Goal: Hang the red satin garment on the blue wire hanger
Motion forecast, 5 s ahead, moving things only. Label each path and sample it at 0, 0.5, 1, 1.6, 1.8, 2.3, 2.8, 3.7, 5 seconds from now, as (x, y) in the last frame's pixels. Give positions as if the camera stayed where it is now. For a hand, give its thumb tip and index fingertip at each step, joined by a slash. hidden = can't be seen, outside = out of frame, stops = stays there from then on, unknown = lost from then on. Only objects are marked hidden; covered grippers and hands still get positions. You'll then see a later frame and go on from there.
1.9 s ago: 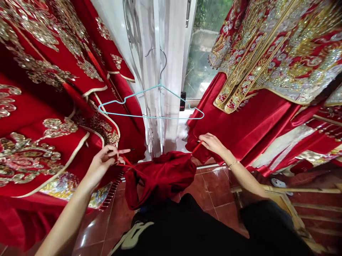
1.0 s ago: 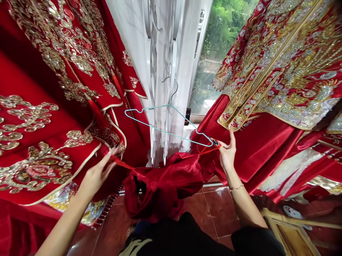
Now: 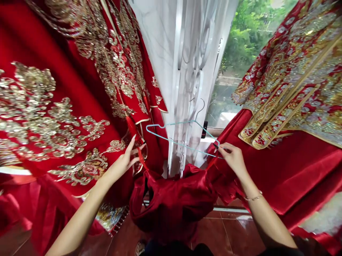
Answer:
red satin garment: (175, 199) (175, 198) (173, 199) (178, 195) (179, 195) (178, 196) (180, 197) (181, 194) (182, 193)
blue wire hanger: (187, 135) (191, 138) (195, 135) (189, 138) (190, 136) (191, 138) (189, 138) (193, 136) (193, 136)
left hand: (141, 157)/(135, 136) (137, 156)/(114, 130) (135, 146)/(106, 121) (161, 140)/(154, 111) (162, 138)/(156, 109) (147, 138)/(133, 108) (149, 137)/(156, 121) (163, 207)/(163, 208) (137, 165)/(134, 167)
right hand: (217, 147)/(215, 150) (222, 143)/(221, 146) (224, 143)/(223, 146) (218, 141)/(218, 146) (219, 143)/(217, 147) (221, 143)/(221, 149) (216, 146)/(212, 141) (210, 182)/(208, 182) (236, 151)/(238, 145)

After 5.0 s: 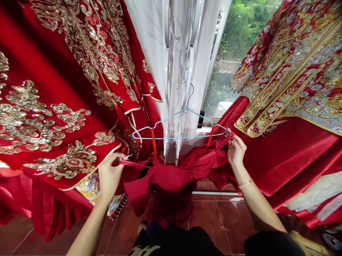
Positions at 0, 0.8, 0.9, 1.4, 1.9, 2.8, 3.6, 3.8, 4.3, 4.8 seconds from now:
red satin garment: (174, 181) (175, 179) (175, 179) (170, 181) (168, 173) (176, 176) (168, 174) (169, 168) (175, 170) (177, 167)
left hand: (128, 156)/(126, 157) (130, 163)/(121, 162) (130, 163)/(122, 164) (134, 141)/(123, 129) (155, 126)/(157, 112) (143, 145)/(141, 145) (134, 138)/(123, 141) (153, 124)/(138, 127) (174, 130)/(173, 129) (211, 137)/(217, 129)
right hand: (230, 140)/(232, 134) (228, 128)/(221, 127) (229, 125)/(222, 126) (210, 130)/(205, 122) (209, 130)/(204, 122) (218, 148)/(216, 137) (220, 129)/(217, 127) (220, 130)/(216, 128) (221, 134)/(216, 131) (225, 141)/(225, 123)

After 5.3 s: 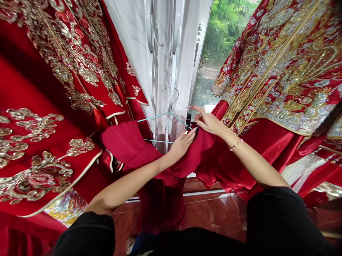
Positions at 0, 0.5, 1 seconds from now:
left hand: (188, 144)/(196, 139) (169, 176)/(173, 176) (128, 144)/(127, 131)
right hand: (193, 122)/(188, 108) (185, 115)/(182, 109) (200, 128)/(200, 118)

